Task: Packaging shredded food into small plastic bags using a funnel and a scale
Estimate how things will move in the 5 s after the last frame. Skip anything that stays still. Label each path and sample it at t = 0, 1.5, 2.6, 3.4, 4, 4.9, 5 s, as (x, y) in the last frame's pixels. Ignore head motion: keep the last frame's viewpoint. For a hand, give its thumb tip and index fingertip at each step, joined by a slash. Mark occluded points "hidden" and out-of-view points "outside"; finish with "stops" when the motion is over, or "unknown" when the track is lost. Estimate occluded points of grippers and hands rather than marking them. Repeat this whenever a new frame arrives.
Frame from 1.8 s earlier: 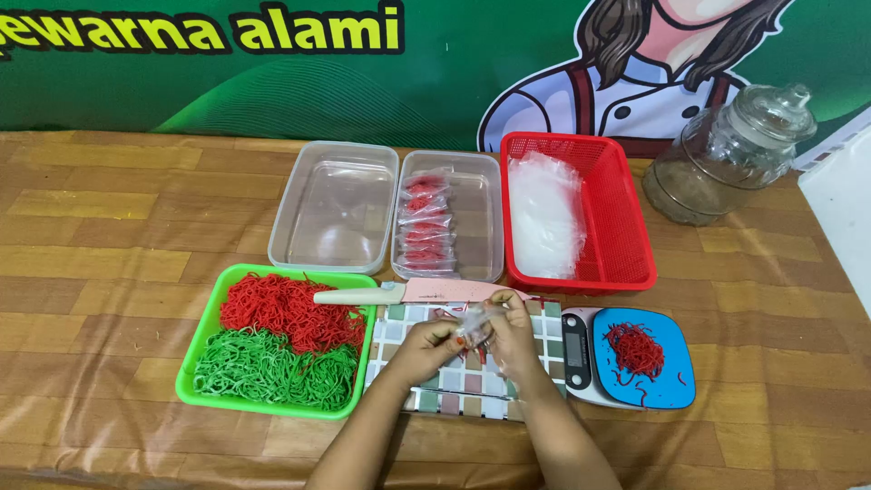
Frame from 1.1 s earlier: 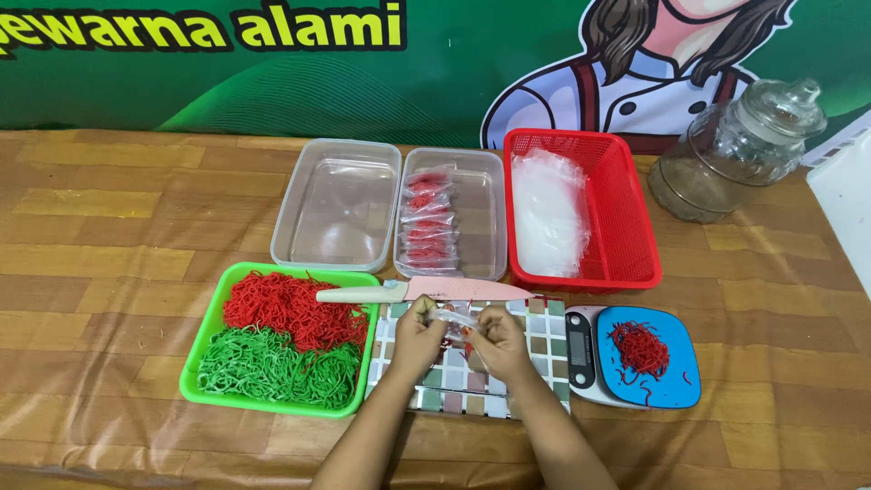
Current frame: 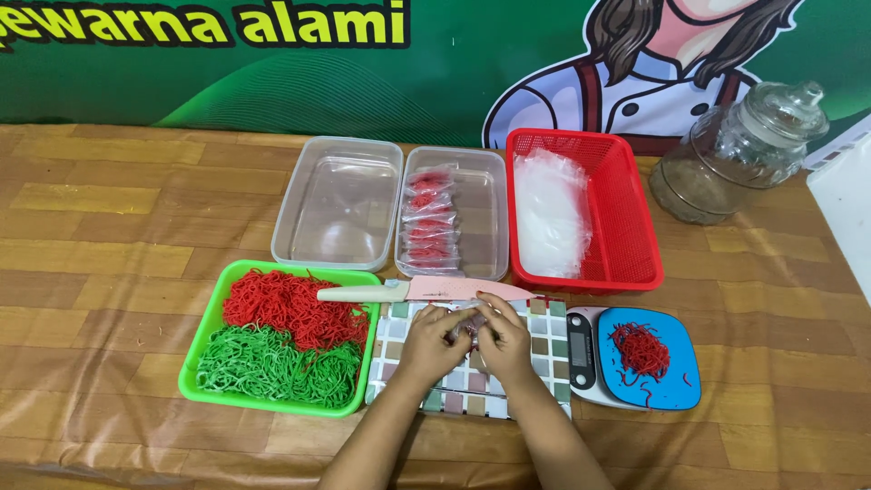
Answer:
clump of red shredded food: (640, 351) (637, 338) (664, 338) (498, 289) (463, 306) stops
left hand: (462, 332)/(474, 314) (447, 309)/(445, 322) (447, 311)/(448, 316) (447, 318)/(452, 320) (446, 314)/(451, 318) (443, 309)/(449, 310) (445, 308)/(450, 303)
right hand: (486, 323)/(473, 305) (615, 327)/(672, 323) (680, 315)/(673, 323) (498, 277)/(496, 276) (464, 309)/(466, 300) (475, 328)/(482, 282) (474, 326)/(481, 284)

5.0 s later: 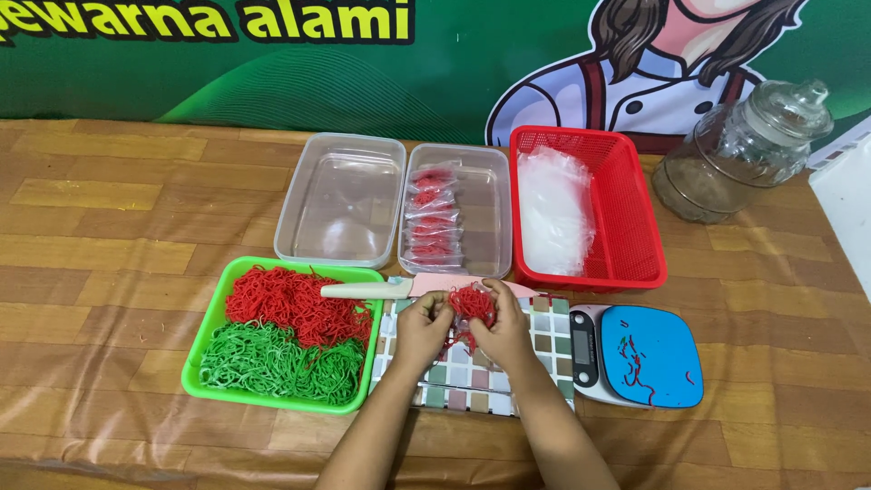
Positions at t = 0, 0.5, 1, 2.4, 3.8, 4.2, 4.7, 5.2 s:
small clear plastic bag: (467, 324) (470, 318) (470, 313) (462, 311) (470, 314) (476, 310) (472, 317) (472, 300)
clump of red shredded food: (471, 304) (470, 304) (466, 304) (462, 312) (470, 325) (478, 321) (465, 327) (473, 317)
left hand: (448, 306)/(453, 301) (454, 311)/(461, 295) (454, 311)/(453, 301) (439, 304)/(439, 289) (448, 306)/(455, 304) (445, 316)/(444, 290) (429, 300)/(438, 310) (446, 310)/(449, 308)
right hand: (476, 324)/(484, 282) (484, 309)/(485, 283) (488, 334)/(488, 284) (483, 330)/(463, 300) (474, 326)/(485, 283) (474, 322)/(492, 278) (518, 290)/(508, 298) (502, 290)/(502, 273)

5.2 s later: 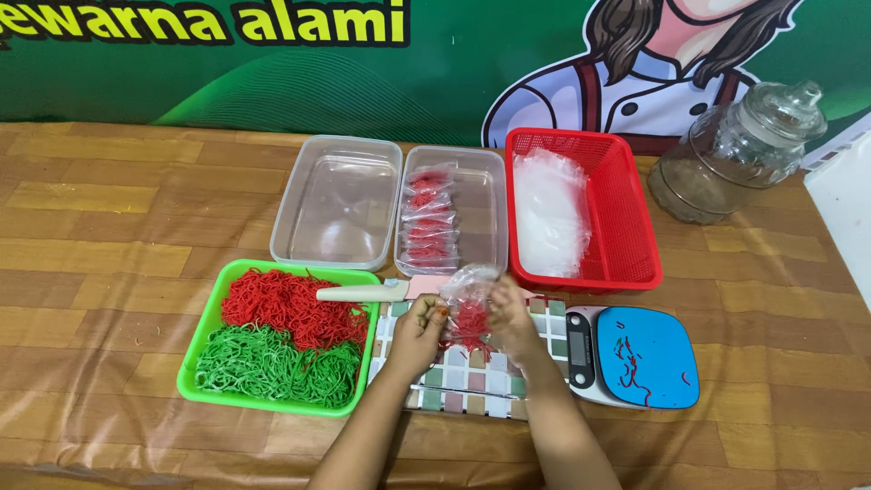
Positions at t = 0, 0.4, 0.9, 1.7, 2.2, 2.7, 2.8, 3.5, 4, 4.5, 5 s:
small clear plastic bag: (468, 302) (465, 315) (453, 324) (459, 313) (462, 290) (459, 333) (460, 333) (469, 297) (469, 289) (442, 291) (436, 291)
clump of red shredded food: (470, 320) (476, 334) (479, 341) (489, 310) (511, 296) (489, 312) (490, 313) (511, 301) (524, 301) (468, 317) (459, 326)
left hand: (442, 313)/(445, 310) (443, 309)/(440, 295) (406, 293)/(406, 288) (415, 304)/(419, 311) (395, 293)/(397, 292) (439, 328)/(446, 298) (446, 323)/(450, 307) (439, 317)/(443, 299) (421, 303)/(423, 319) (436, 295)/(444, 317) (427, 304)/(447, 294)
right hand: (498, 293)/(498, 276) (463, 337)/(462, 314) (469, 343)/(462, 329) (484, 320)/(493, 289) (511, 294)/(518, 278) (484, 314)/(484, 297) (485, 314)/(485, 298) (512, 293)/(518, 284) (523, 294)/(528, 286) (479, 309)/(474, 290) (471, 313)/(472, 308)

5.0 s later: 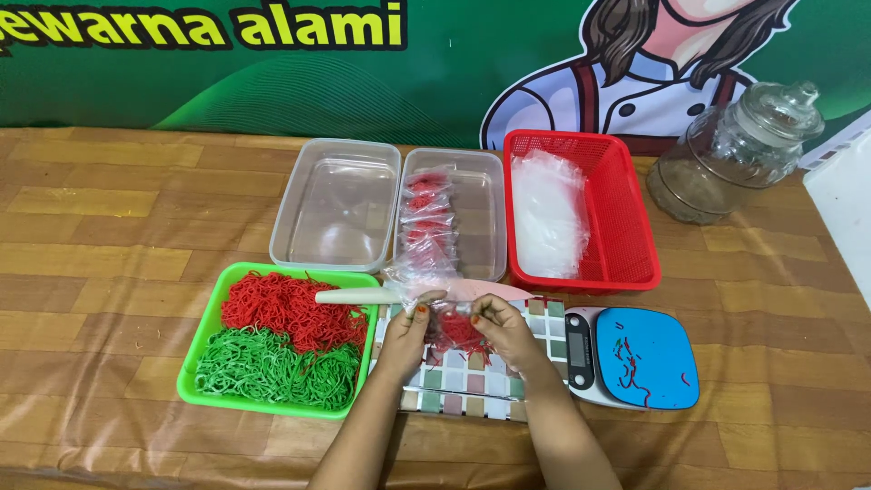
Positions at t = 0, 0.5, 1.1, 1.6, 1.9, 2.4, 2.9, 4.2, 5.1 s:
small clear plastic bag: (435, 293) (459, 284) (454, 290) (459, 298) (457, 328) (455, 332) (461, 332) (471, 294) (466, 320)
clump of red shredded food: (459, 328) (464, 318) (457, 328) (459, 330) (457, 329) (457, 333) (459, 329) (474, 294) (466, 320)
left hand: (426, 306)/(447, 296) (461, 333)/(452, 300) (435, 308)/(431, 291) (445, 319)/(444, 303) (441, 317)/(440, 306) (475, 350)/(460, 310) (463, 344)/(459, 319) (456, 334)/(468, 308) (431, 320)/(445, 304)
right hand: (471, 315)/(472, 310) (485, 301)/(490, 305) (476, 312)/(475, 306) (478, 310)/(470, 300) (470, 310)/(469, 301) (476, 317)/(471, 317) (493, 304)/(487, 309) (469, 309)/(472, 292) (460, 327)/(468, 309)

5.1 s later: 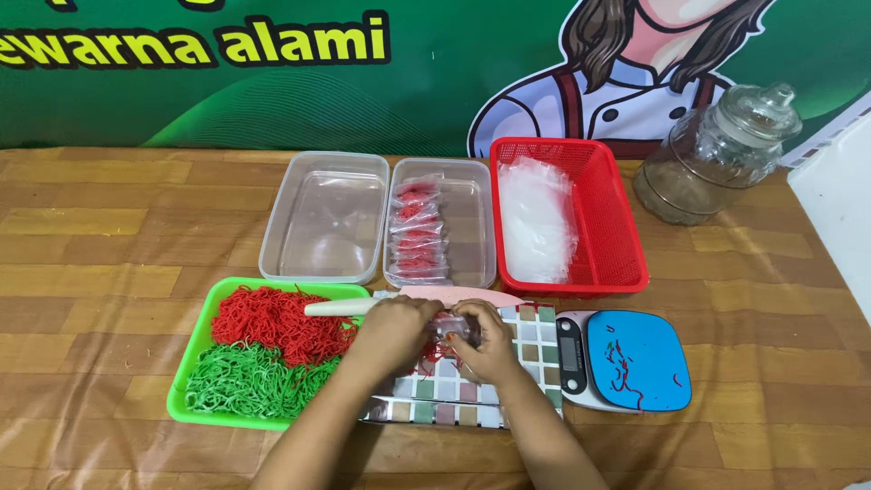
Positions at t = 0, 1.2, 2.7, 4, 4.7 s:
small clear plastic bag: (456, 327) (358, 206) (409, 190) stops
clump of red shredded food: (456, 327) (357, 213) (407, 190) stops
clump of red shredded food: hidden hidden hidden (341, 334) (418, 346)
left hand: (422, 327)/(436, 311) (337, 203)/(348, 199) (412, 332)/(415, 309) (349, 339)/(347, 325) (397, 353)/(413, 318)
right hand: (451, 334)/(459, 316) (401, 371)/(392, 341) (441, 335)/(453, 301) (446, 333)/(453, 301) (432, 355)/(427, 340)

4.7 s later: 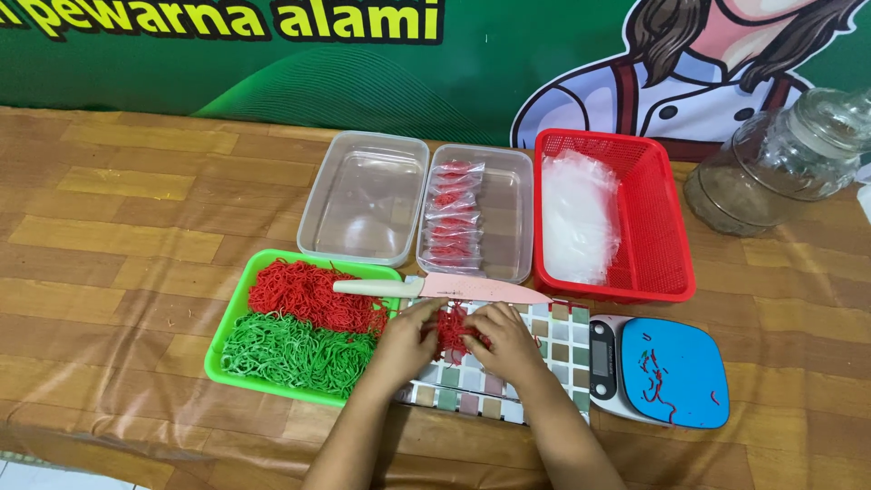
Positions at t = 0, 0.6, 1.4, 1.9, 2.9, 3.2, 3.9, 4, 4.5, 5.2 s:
clump of red shredded food: (452, 328) (454, 328) (458, 328) (458, 328) (488, 340) (489, 340) (443, 330) (444, 330) (457, 340) (488, 333)
pink knife with a cream handle: (438, 287) (438, 287) (432, 288) (383, 261) (399, 300) (401, 300) (415, 264) (422, 263) (448, 290) (443, 298)
left hand: (431, 333)/(449, 299) (422, 324)/(429, 320) (398, 319)/(419, 295) (363, 298)/(359, 291) (389, 336)/(379, 332) (393, 336)/(383, 332) (402, 297)/(395, 290) (406, 291)/(404, 284) (437, 299)/(448, 293) (474, 347)/(484, 315)
right hand: (464, 338)/(461, 324) (482, 333)/(469, 316) (521, 312)/(525, 294) (495, 308)/(495, 295) (413, 328)/(414, 316) (417, 331)/(406, 321) (438, 337)/(443, 297) (439, 349)/(451, 306) (473, 363)/(475, 337) (495, 342)/(488, 304)

